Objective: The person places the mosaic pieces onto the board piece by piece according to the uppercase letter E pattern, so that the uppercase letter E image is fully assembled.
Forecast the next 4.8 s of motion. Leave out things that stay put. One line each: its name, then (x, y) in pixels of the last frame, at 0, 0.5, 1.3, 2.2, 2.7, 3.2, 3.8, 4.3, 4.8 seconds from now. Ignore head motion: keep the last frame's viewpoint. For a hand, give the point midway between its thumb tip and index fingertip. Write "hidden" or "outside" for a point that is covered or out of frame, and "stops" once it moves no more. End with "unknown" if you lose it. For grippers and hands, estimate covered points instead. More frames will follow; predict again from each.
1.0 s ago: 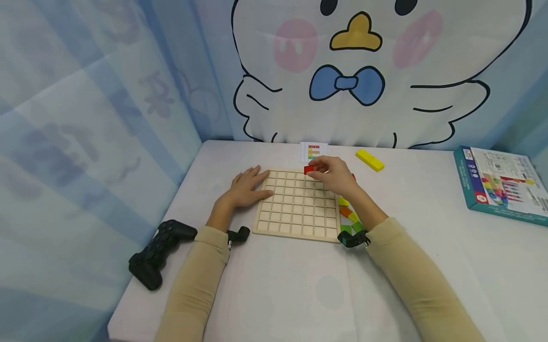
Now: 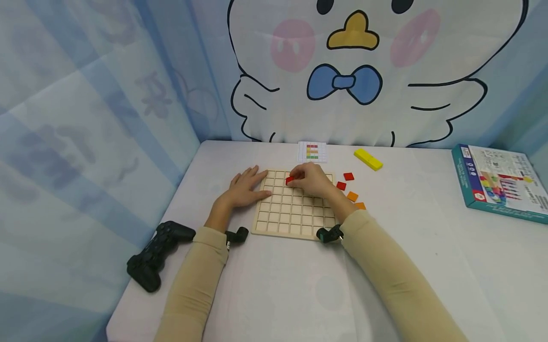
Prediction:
red square mosaic tile: (341, 185) (341, 185) (341, 185) (341, 185) (341, 185) (340, 185) (341, 185) (343, 181) (330, 172)
right hand: (290, 180) (289, 182) (298, 175) (335, 165) (345, 171) (341, 182) (340, 184) (341, 179) (330, 172)

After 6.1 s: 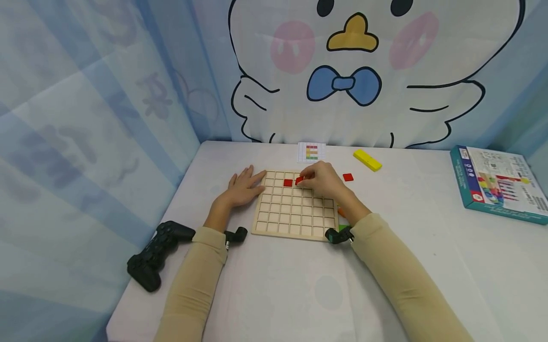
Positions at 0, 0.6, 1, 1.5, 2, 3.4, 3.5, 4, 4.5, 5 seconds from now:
red square mosaic tile: (348, 177) (348, 177) (348, 177) hidden hidden (348, 177) (348, 177) (346, 178) (345, 174) (334, 171)
right hand: (300, 180) (299, 181) (299, 183) (312, 167) (333, 165) (347, 177) (347, 177) (346, 179) (346, 176) (335, 173)

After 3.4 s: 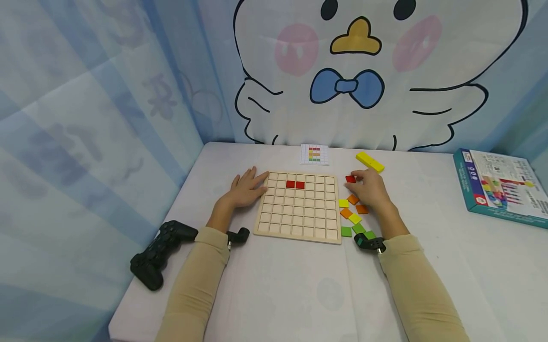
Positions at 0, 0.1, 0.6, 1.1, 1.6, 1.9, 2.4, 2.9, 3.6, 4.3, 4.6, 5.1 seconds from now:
red square mosaic tile: (350, 179) (350, 179) (348, 180) (347, 176) (337, 173) (327, 173) (313, 182) (310, 183) stops
right hand: (349, 179) (349, 179) (349, 181) (348, 178) (338, 175) (327, 176) (313, 183) (309, 184) (310, 185) (315, 177) (322, 176) (334, 183)

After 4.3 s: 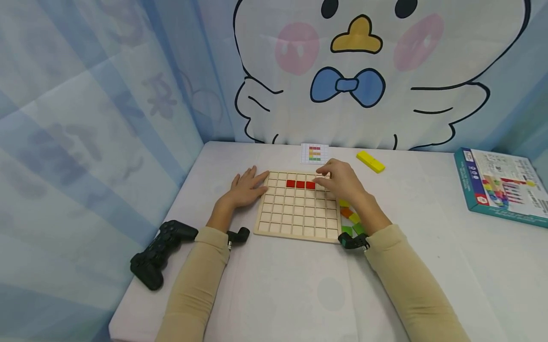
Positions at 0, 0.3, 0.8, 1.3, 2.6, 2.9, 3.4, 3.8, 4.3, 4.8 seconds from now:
green square mosaic tile: (347, 230) (347, 230) (347, 230) (347, 230) (345, 231) (346, 229) (347, 226) (346, 226) (345, 220) (331, 204)
right hand: (315, 176) (322, 175) (335, 182) (340, 192) (347, 229) (347, 227) (348, 227) (347, 225) (342, 217) (334, 204)

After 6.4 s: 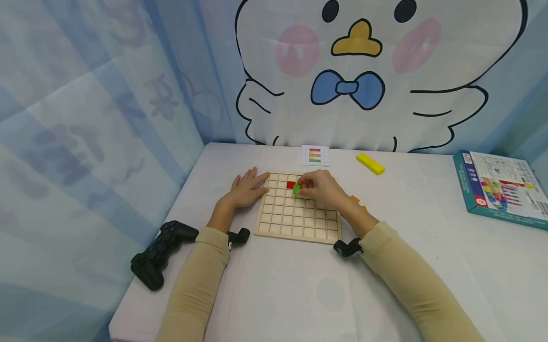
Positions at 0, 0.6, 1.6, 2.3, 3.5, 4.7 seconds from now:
right hand: (298, 190) (293, 193) (294, 193) (326, 184) (352, 189) (347, 198)

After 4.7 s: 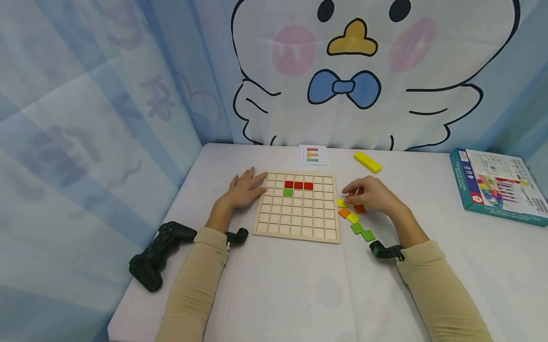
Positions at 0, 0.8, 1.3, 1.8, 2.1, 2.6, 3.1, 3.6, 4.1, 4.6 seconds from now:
green square mosaic tile: (288, 193) (288, 193) (288, 193) (287, 192) (330, 204) (370, 222) (370, 222) (370, 222) hidden hidden
yellow square mosaic tile: (342, 203) (342, 203) (342, 203) (342, 203) (342, 203) (341, 203) (340, 203) (326, 191) (304, 187) (293, 190)
right hand: (344, 196) (296, 192) (291, 193) (291, 190) (330, 202) (340, 204) (340, 202) (327, 189) (306, 187) (293, 190)

